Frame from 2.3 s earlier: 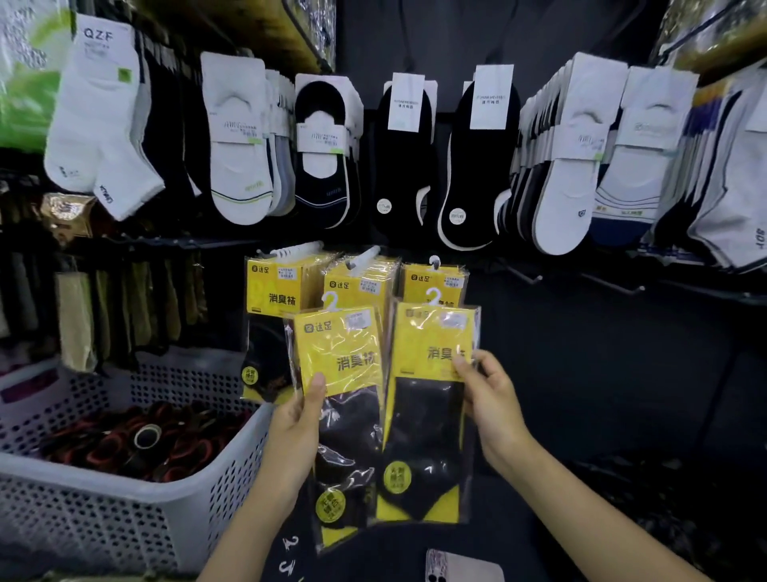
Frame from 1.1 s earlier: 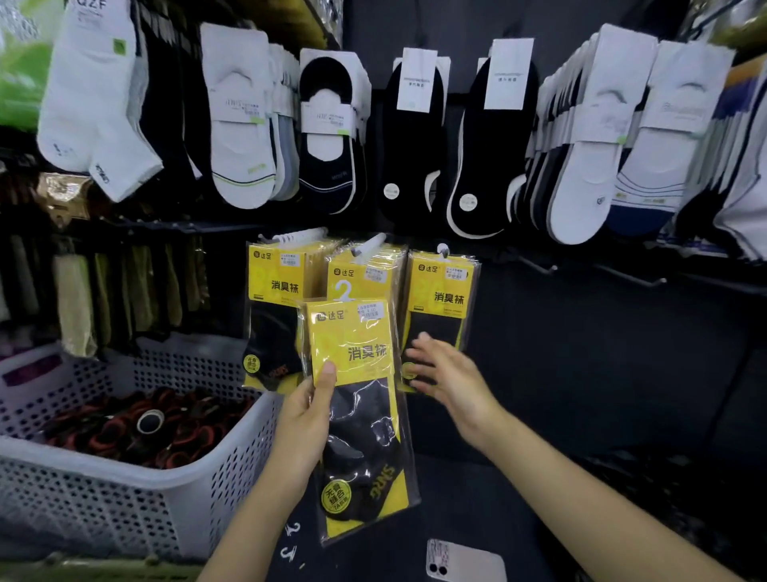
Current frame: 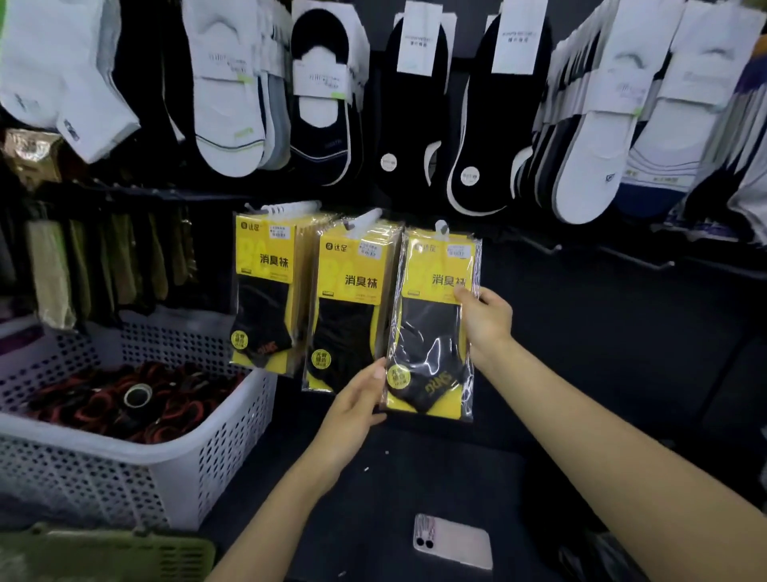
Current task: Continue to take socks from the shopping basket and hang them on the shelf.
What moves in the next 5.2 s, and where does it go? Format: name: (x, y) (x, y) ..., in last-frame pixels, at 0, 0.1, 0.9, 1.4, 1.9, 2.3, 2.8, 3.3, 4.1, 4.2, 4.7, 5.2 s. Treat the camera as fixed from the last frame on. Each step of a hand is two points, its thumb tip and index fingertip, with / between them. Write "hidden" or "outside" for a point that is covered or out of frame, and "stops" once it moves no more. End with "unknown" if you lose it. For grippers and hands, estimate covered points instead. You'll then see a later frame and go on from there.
black socks with yellow logo in yellow pack: (434, 324) (433, 319) (425, 288) (425, 288) (425, 288) (425, 288) (425, 288) (425, 288) hidden hidden hidden hidden
white socks with green logo in yellow pack: hidden hidden outside outside outside outside (424, 459) (427, 402) (436, 312) (434, 309) (404, 310) (404, 310)
white socks with green logo in yellow pack: hidden hidden hidden hidden hidden hidden hidden (313, 436) (284, 385) (291, 393) (378, 445) (467, 362)
left hand: (380, 368)/(393, 352) (379, 375)/(390, 361) outside outside outside/(430, 560) outside (414, 419)/(400, 388) (314, 351)/(334, 346) (282, 336)/(305, 340) (288, 340)/(311, 341) (352, 355)/(361, 348) (296, 335)/(324, 336)
right hand: (457, 288)/(454, 299) (454, 288)/(451, 302) outside outside outside/(484, 565) outside/(467, 580) (446, 402)/(464, 390) (456, 345)/(453, 340) (457, 297)/(464, 305) (464, 312)/(477, 317) (411, 357)/(409, 367) (494, 302)/(493, 305)

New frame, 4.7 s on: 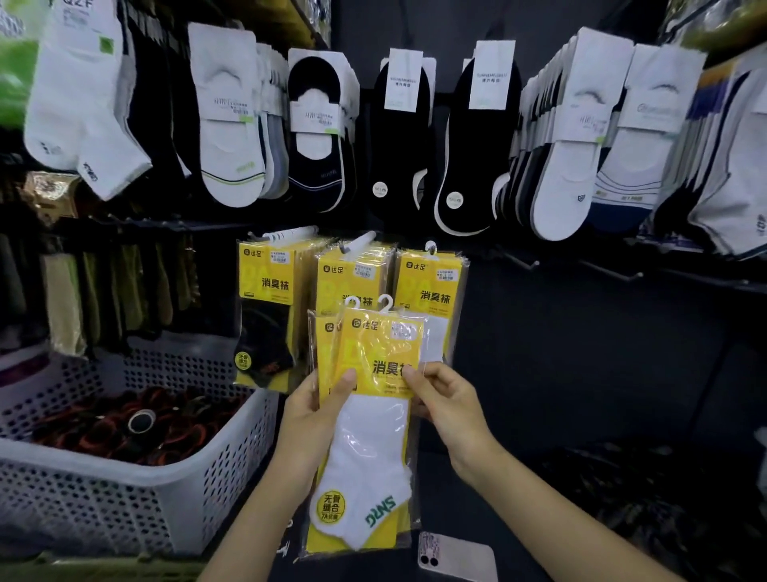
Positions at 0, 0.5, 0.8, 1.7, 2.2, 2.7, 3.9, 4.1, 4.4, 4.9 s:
white socks with green logo in yellow pack: (369, 430) (448, 368) (437, 346) (414, 313) (414, 313) hidden hidden hidden hidden hidden
plain white socks in yellow pack: (324, 414) (330, 413) (327, 414) (365, 421) (438, 366) (427, 350) (415, 322) stops
left hand: (350, 370)/(359, 364) (298, 353)/(324, 353) (292, 354)/(318, 355) (344, 361)/(369, 368) (382, 372)/(397, 357) (378, 373)/(389, 357) outside outside outside outside
right hand: (405, 370)/(404, 379) (481, 316)/(479, 320) (461, 297)/(461, 301) (403, 359)/(395, 365) (468, 313)/(461, 318) (443, 302)/(439, 315) outside outside outside outside

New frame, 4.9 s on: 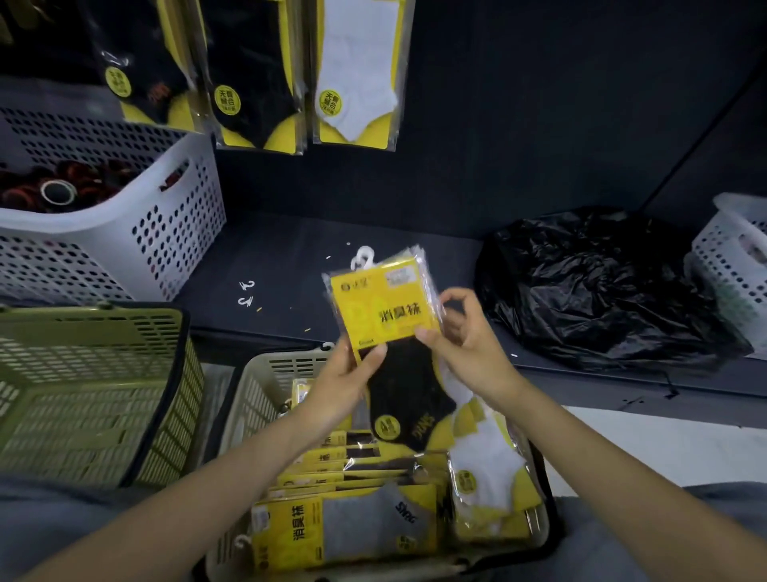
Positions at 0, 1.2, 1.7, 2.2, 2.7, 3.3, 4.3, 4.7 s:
black socks with yellow logo in yellow pack: (395, 354) hidden hidden outside outside outside hidden hidden
black socks with red logo in yellow pack: hidden hidden hidden hidden hidden (200, 108) (204, 116) (249, 123)
left hand: (385, 346)/(385, 326) (255, 83)/(256, 89) outside/(151, 20) (101, 0)/(147, 60) outside/(171, 25) (150, 6)/(183, 33) outside/(177, 54) (185, 15)/(222, 51)
right hand: (412, 329)/(431, 304) (343, 90)/(338, 81) outside outside (378, 14)/(379, 28) (345, 29)/(338, 31) (408, 7)/(414, 22) (320, 40)/(312, 59)

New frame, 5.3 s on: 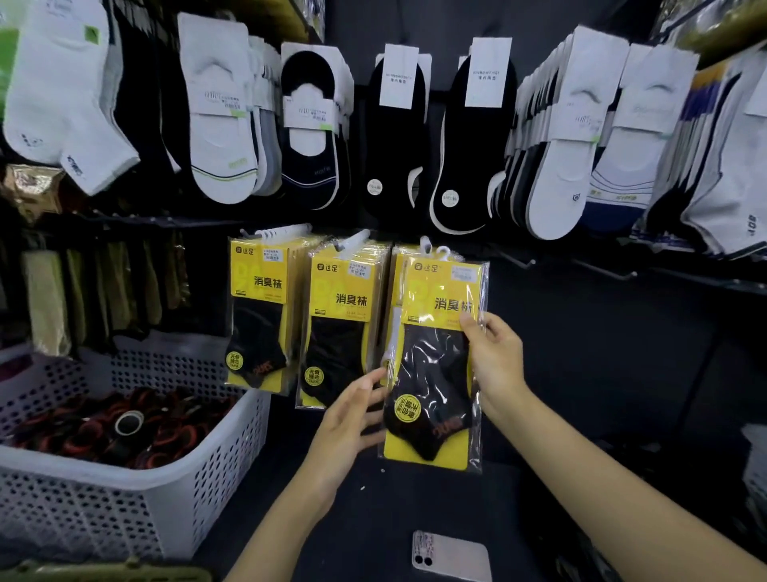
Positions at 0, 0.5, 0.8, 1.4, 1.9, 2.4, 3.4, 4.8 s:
black socks with red logo in yellow pack: (436, 362) (428, 341) (424, 329) (412, 340) stops
plain white socks in yellow pack: hidden hidden outside outside outside outside outside (431, 343)
left hand: (370, 382)/(391, 366) (379, 391)/(389, 378) (381, 405)/(386, 396) outside outside outside outside (263, 346)/(289, 352)
right hand: (461, 312)/(455, 324) (442, 302)/(443, 316) (447, 329)/(456, 332) outside outside outside outside (449, 307)/(447, 321)

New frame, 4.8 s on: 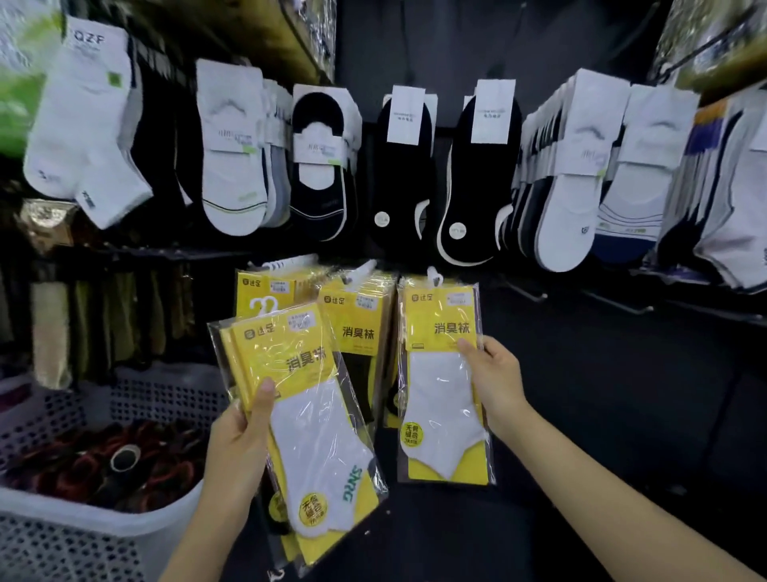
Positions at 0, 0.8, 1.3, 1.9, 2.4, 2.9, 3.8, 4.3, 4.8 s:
plain white socks in yellow pack: (443, 384) (424, 357) (424, 357) hidden hidden hidden hidden hidden hidden
white socks with green logo in yellow pack: (312, 432) (361, 474) (457, 419) (430, 377) (430, 358) (430, 358) hidden hidden hidden
plain black socks in yellow pack: (273, 504) (299, 412) (332, 453) (320, 437) (349, 456) (422, 437) (430, 387) (453, 504) (453, 504)
left hand: (268, 384)/(295, 390) (339, 410)/(342, 408) (305, 395)/(306, 420) (289, 388)/(308, 389) (324, 393)/(342, 395) (366, 411)/(387, 395) (381, 450)/(382, 427) outside outside
right hand: (459, 341)/(457, 355) (381, 400)/(381, 400) (481, 364)/(473, 366) (451, 333)/(444, 344) (434, 375)/(433, 386) (440, 372)/(431, 374) (460, 378)/(458, 384) outside outside

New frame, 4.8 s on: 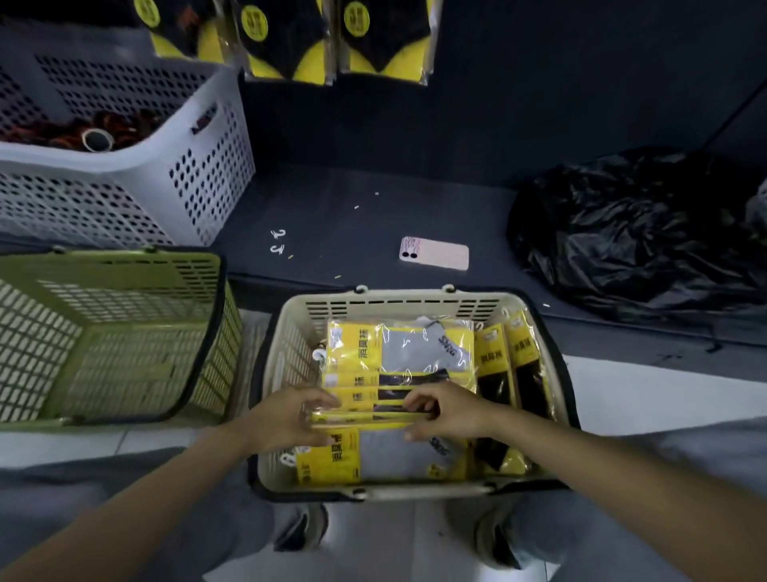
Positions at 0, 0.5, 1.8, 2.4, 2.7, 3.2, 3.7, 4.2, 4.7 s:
grey socks in yellow pack: (381, 454) (383, 381) (422, 264) (409, 118) outside outside outside outside outside
plain black socks in yellow pack: hidden hidden hidden hidden (279, 41) outside outside outside (313, 17)
left hand: (335, 443)/(340, 407) (330, 334)/(320, 301) (400, 259)/(387, 226) (384, 128)/(393, 106) outside outside outside outside outside
right hand: (402, 433)/(402, 407) (393, 373)/(417, 376) (425, 274)/(439, 253) (436, 112)/(462, 111) outside outside outside outside outside

